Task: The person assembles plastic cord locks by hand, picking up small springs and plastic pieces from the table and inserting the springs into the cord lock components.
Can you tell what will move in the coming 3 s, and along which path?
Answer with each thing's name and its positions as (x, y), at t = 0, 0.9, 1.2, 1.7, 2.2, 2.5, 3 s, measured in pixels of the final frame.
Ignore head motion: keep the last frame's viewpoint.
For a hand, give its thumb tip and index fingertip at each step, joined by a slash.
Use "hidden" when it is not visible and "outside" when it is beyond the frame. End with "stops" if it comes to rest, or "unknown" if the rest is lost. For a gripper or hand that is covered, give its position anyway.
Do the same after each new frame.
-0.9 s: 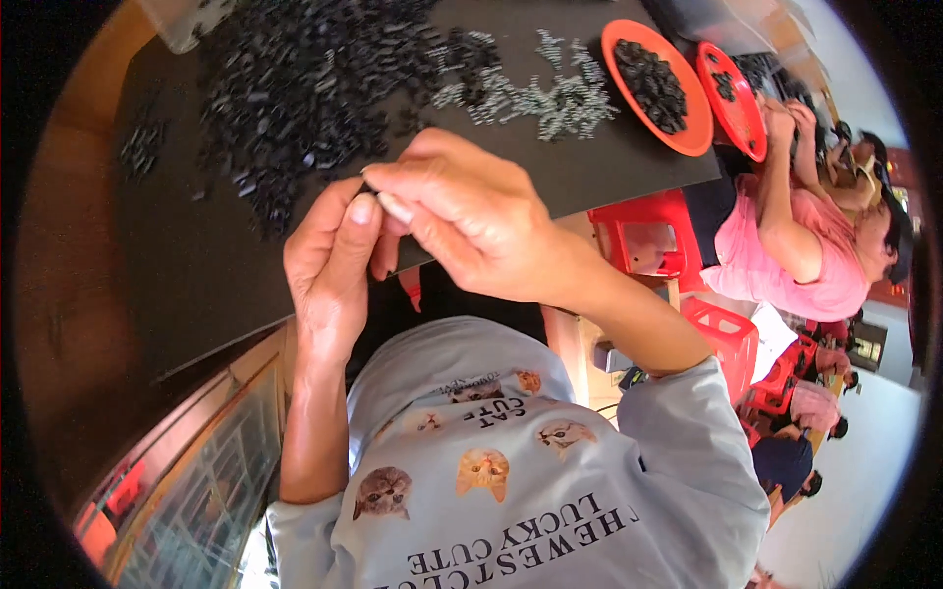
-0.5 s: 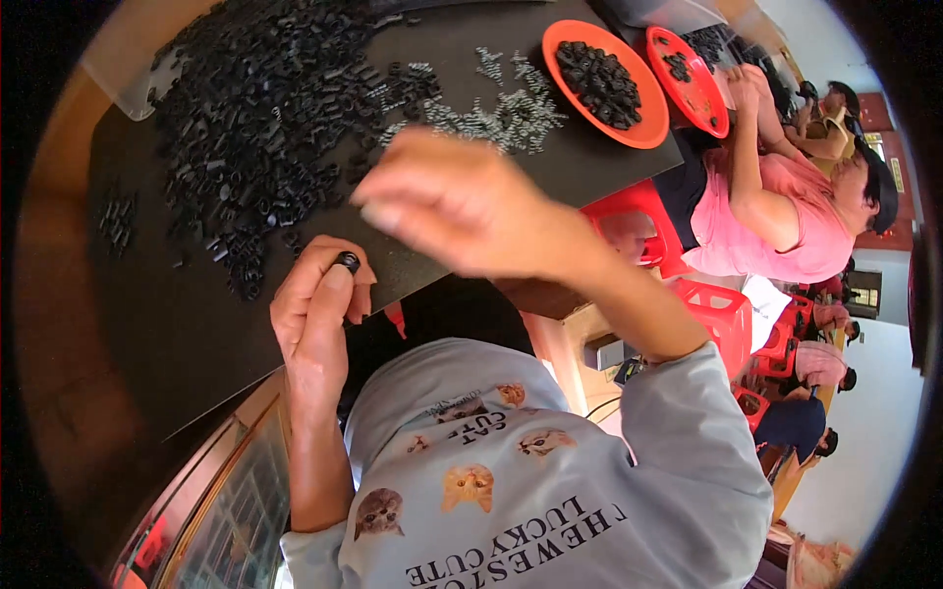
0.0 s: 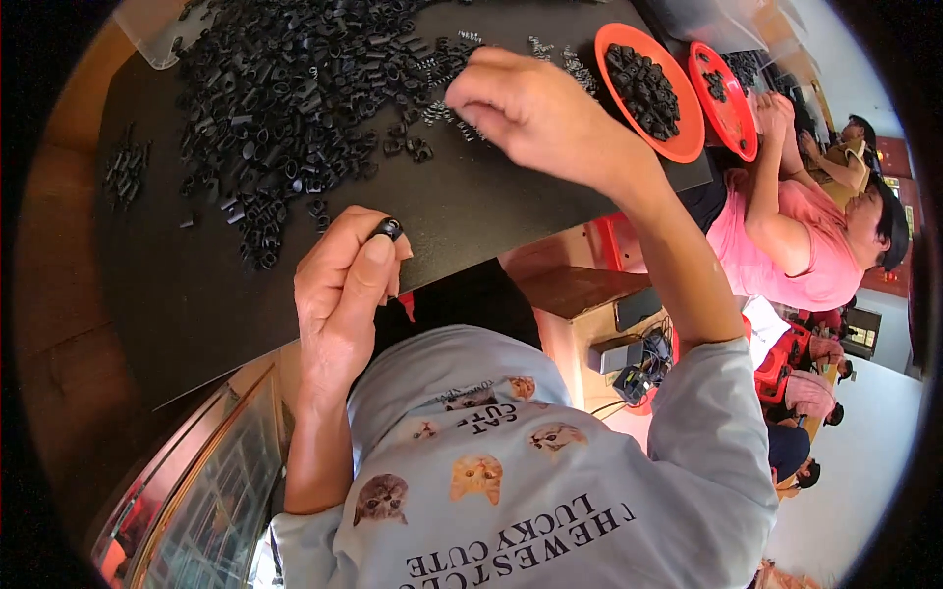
black plastic cord lock plunger: hidden (411, 178) (408, 187) (398, 221) (389, 213) (387, 212) (398, 207)
right hand: (475, 111)/(470, 107) (420, 195)/(423, 188) (423, 197)/(407, 194) (416, 221)/(420, 221) (419, 211)/(415, 213) (404, 207)/(398, 199) (404, 243)/(442, 206)

